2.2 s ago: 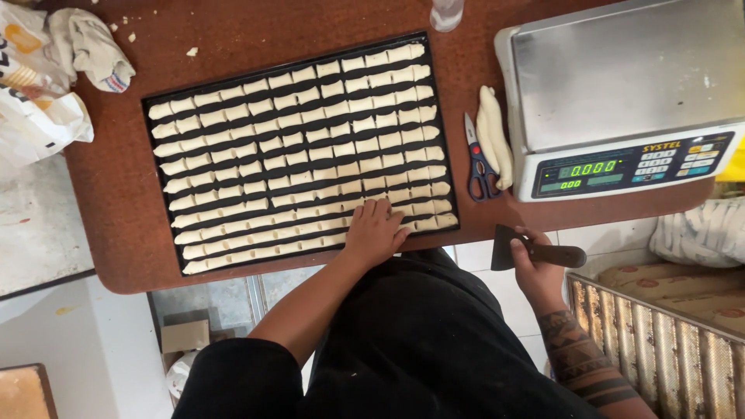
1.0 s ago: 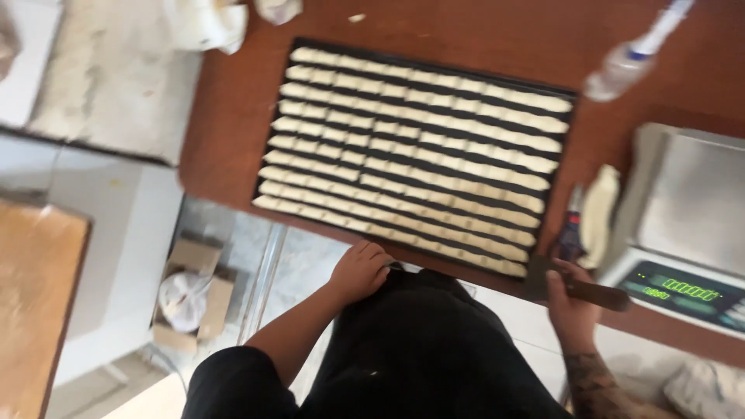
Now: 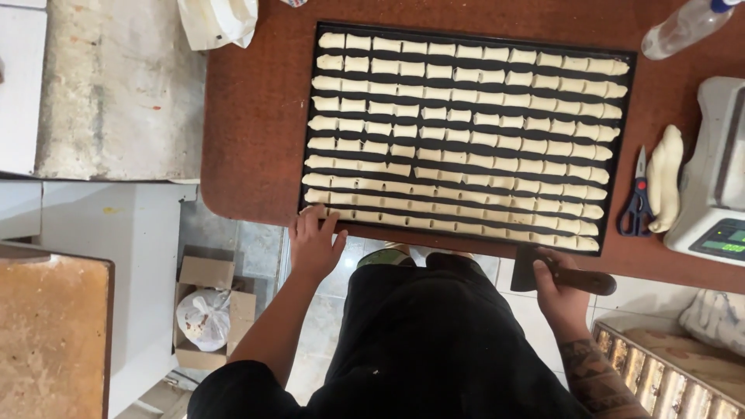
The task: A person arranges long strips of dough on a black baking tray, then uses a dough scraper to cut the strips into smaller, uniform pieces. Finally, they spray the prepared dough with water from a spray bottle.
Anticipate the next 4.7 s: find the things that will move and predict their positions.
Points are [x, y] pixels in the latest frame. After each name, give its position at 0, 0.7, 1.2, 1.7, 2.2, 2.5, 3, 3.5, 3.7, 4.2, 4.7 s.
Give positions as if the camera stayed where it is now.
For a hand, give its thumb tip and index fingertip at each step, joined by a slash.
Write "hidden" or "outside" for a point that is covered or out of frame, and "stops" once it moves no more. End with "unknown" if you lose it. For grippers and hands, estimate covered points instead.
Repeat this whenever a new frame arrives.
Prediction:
metal dough scraper with wooden handle: [554, 274] [571, 291] [643, 285] [686, 292] [696, 288] [698, 284] [692, 290] [679, 290] [652, 269] [448, 181] [263, 146]
left hand: [345, 231]/[336, 210] [431, 247]/[430, 225] [494, 256]/[494, 234] [537, 259]/[540, 239] [536, 257]/[535, 239] [538, 257]/[535, 240] [545, 249]/[534, 240] [564, 258]/[560, 238] [530, 243]/[522, 224] [442, 197]/[441, 179] [260, 151]/[254, 144]
right hand: [539, 263]/[541, 251] [560, 278]/[564, 267] [629, 269]/[629, 261] [673, 278]/[672, 268] [684, 271]/[682, 261] [686, 268]/[682, 259] [680, 273]/[678, 263] [671, 271]/[664, 260] [652, 255]/[636, 244] [432, 187]/[444, 188] [480, 212]/[487, 210]

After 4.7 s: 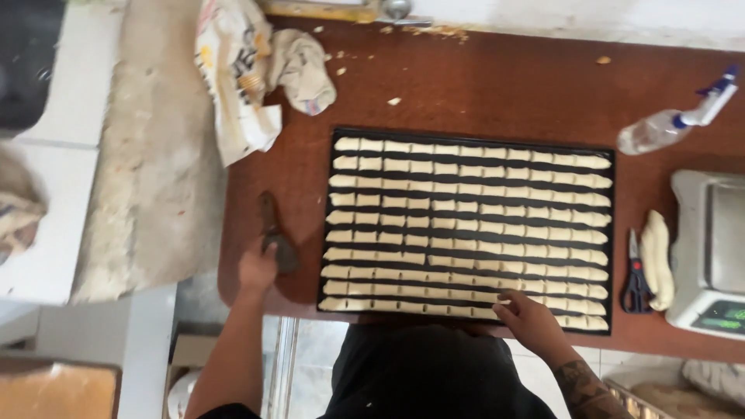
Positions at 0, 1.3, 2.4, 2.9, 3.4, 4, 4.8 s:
metal dough scraper with wooden handle: [276, 239] [260, 237] stops
clear spray bottle with blue and white trigger: [663, 128] [711, 154] [497, 311] [404, 292] [380, 304] [382, 380] [443, 370]
right hand: [496, 306]/[500, 300] [738, 132]/outside [499, 275]/[497, 287] [388, 252]/[394, 266] [357, 271]/[366, 273] [359, 359]/[372, 362] [454, 355]/[450, 342]

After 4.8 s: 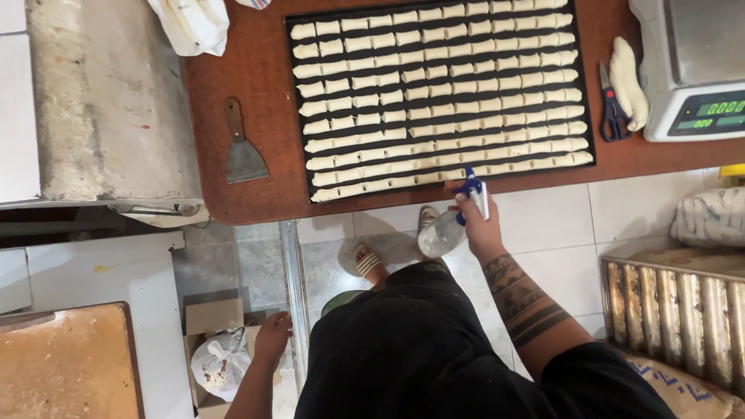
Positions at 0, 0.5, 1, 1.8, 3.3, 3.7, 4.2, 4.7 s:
clear spray bottle with blue and white trigger: [452, 223] [441, 231] [438, 234] [424, 207] [440, 135] [424, 89] [424, 133] [434, 167]
left hand: [288, 318]/[287, 314] [404, 273]/[382, 222] [425, 304]/[450, 226] [370, 188]/[430, 210] [362, 159]/[446, 172] [365, 115]/[452, 170] [380, 147]/[447, 209] [419, 154]/[440, 222]
right hand: [458, 194]/[452, 187] [445, 172]/[448, 170] [469, 194]/[399, 178] [441, 197]/[387, 152] [432, 15]/[448, 7] outside [382, 70]/[330, 15] [421, 156]/[344, 107]

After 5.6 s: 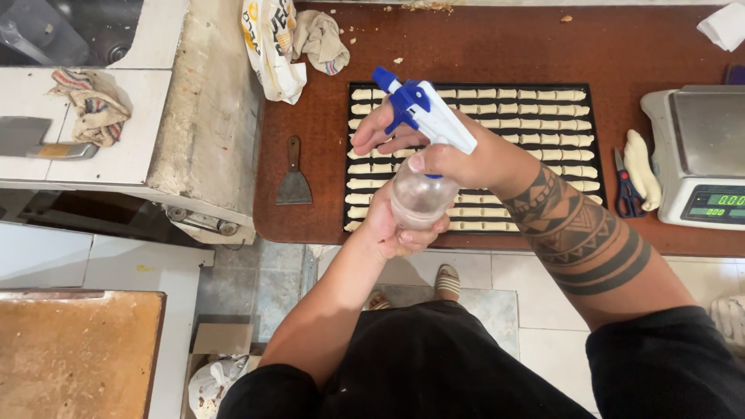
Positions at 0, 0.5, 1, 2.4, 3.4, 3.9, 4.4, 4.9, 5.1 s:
clear spray bottle with blue and white trigger: [425, 178] [435, 159] [437, 156] [422, 157] [444, 158] [454, 173] [496, 233] [491, 303] [487, 293]
left hand: [413, 175]/[449, 207] [390, 177]/[429, 175] [434, 200]/[402, 169] [438, 210]/[394, 157] [447, 228]/[404, 160] [451, 254]/[441, 187] [411, 253]/[401, 226] [304, 336]/[293, 336] [310, 313]/[303, 310]
right hand: [403, 162]/[366, 135] [430, 120]/[416, 99] [447, 110]/[444, 86] [435, 139]/[426, 113] [459, 134]/[454, 121] [466, 139]/[469, 93] [488, 216]/[500, 191] [479, 275]/[483, 275] [482, 268]/[484, 259]

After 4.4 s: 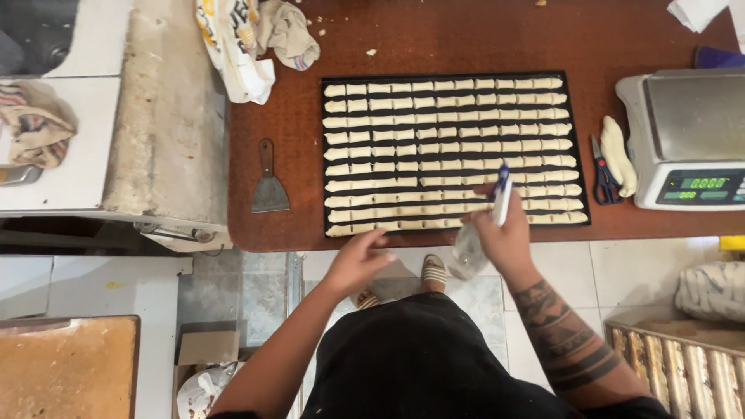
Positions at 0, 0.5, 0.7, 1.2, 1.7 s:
clear spray bottle with blue and white trigger: [481, 235] [478, 301] [473, 291] [513, 240] [534, 208]
left hand: [395, 259]/[384, 230] [291, 343]/[280, 344] [296, 321]/[289, 317] [294, 331]/[287, 330] [303, 327]/[297, 325]
right hand: [472, 217]/[483, 191] [465, 273]/[469, 273] [468, 266]/[469, 257] [519, 213]/[520, 214] [538, 179]/[536, 182]

